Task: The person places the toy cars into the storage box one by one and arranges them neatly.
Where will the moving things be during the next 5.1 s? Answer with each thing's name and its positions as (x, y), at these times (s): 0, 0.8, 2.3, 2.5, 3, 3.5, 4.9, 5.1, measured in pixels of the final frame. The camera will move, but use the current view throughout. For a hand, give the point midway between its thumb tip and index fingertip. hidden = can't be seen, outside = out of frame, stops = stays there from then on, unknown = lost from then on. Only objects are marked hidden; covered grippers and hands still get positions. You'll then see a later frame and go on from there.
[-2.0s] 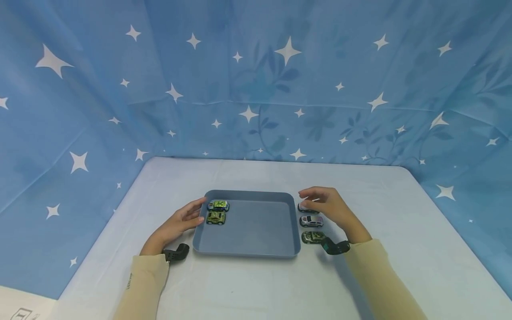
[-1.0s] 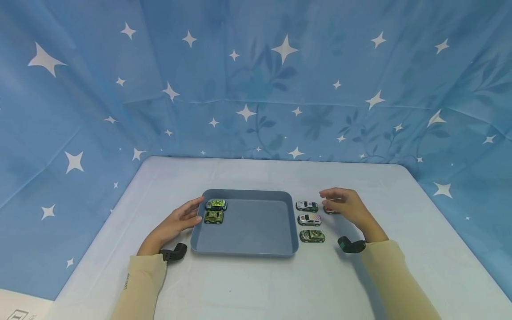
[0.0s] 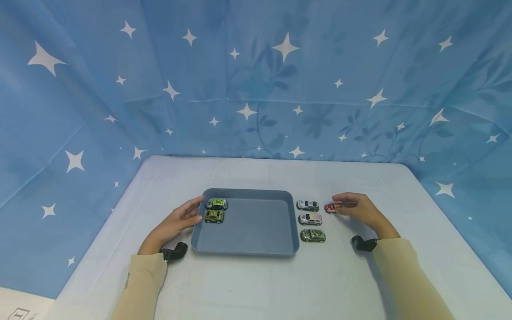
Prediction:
red toy car: (335, 208) (336, 209) (332, 215) (330, 215) (324, 216) (317, 217) (298, 220) (295, 221)
right hand: (338, 206) (339, 210) (336, 219) (335, 220) (329, 220) (322, 221) (302, 224) (298, 225)

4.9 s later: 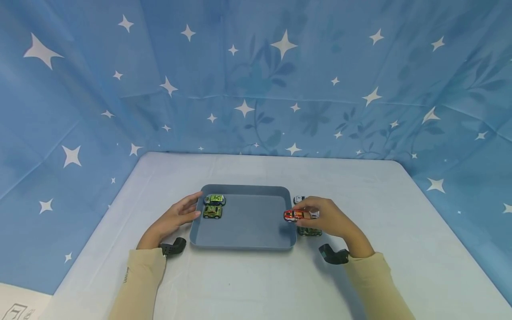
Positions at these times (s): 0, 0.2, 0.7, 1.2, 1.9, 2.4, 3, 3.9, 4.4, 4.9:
red toy car: (296, 215) (293, 216) (286, 218) (276, 219) (263, 221) (257, 222) (247, 223) (233, 226) (226, 226) (221, 224)
right hand: (299, 219) (296, 220) (289, 222) (281, 222) (266, 226) (260, 225) (250, 226) (235, 229) (228, 229) (224, 227)

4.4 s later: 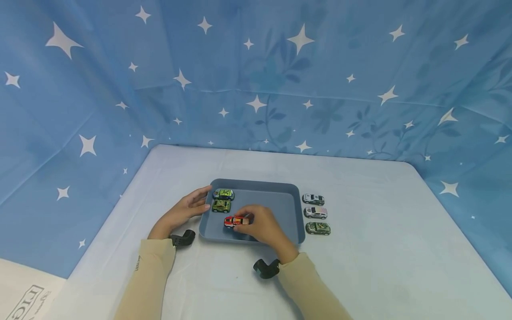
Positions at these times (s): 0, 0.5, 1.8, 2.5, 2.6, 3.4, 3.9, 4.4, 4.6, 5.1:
red toy car: (236, 221) (231, 219) (220, 220) stops
right hand: (238, 224) (233, 222) (221, 221) (224, 219) (225, 219) (235, 216) (244, 216) (252, 212) (255, 211) (264, 209)

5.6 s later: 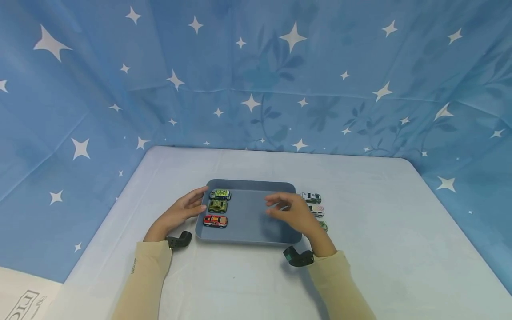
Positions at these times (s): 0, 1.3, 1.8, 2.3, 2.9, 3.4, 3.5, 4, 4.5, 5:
right hand: (270, 207) (296, 206) (306, 204) (313, 202) (321, 198) (324, 195) (324, 195) (322, 196) (318, 196) (316, 198)

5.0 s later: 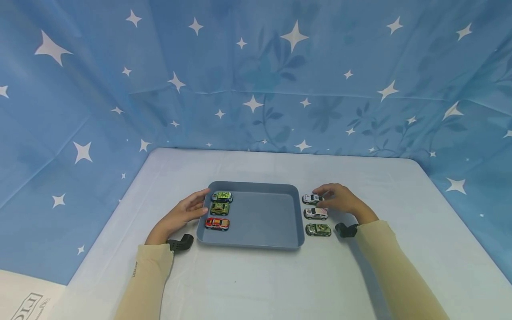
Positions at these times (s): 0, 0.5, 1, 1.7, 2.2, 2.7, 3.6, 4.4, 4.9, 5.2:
white and black toy car: (314, 199) (313, 199) (316, 198) (319, 197) (318, 197) (315, 198) (304, 198) (290, 198) (280, 196) (278, 196)
right hand: (319, 200) (319, 201) (321, 200) (324, 200) (324, 199) (320, 201) (310, 200) (296, 200) (287, 199) (283, 198)

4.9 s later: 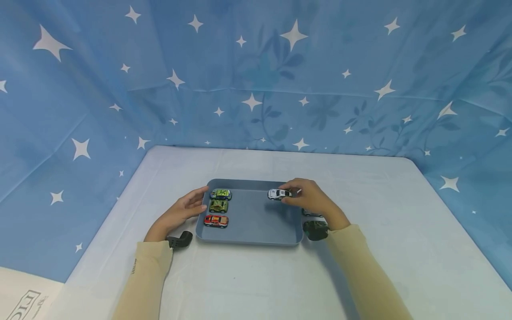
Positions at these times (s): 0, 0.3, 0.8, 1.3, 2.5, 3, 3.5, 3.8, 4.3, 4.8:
white and black toy car: (279, 194) (276, 194) (271, 193) (264, 193) (253, 195) (248, 194) (246, 194) stops
right hand: (285, 197) (282, 196) (277, 196) (269, 196) (258, 197) (253, 196) stops

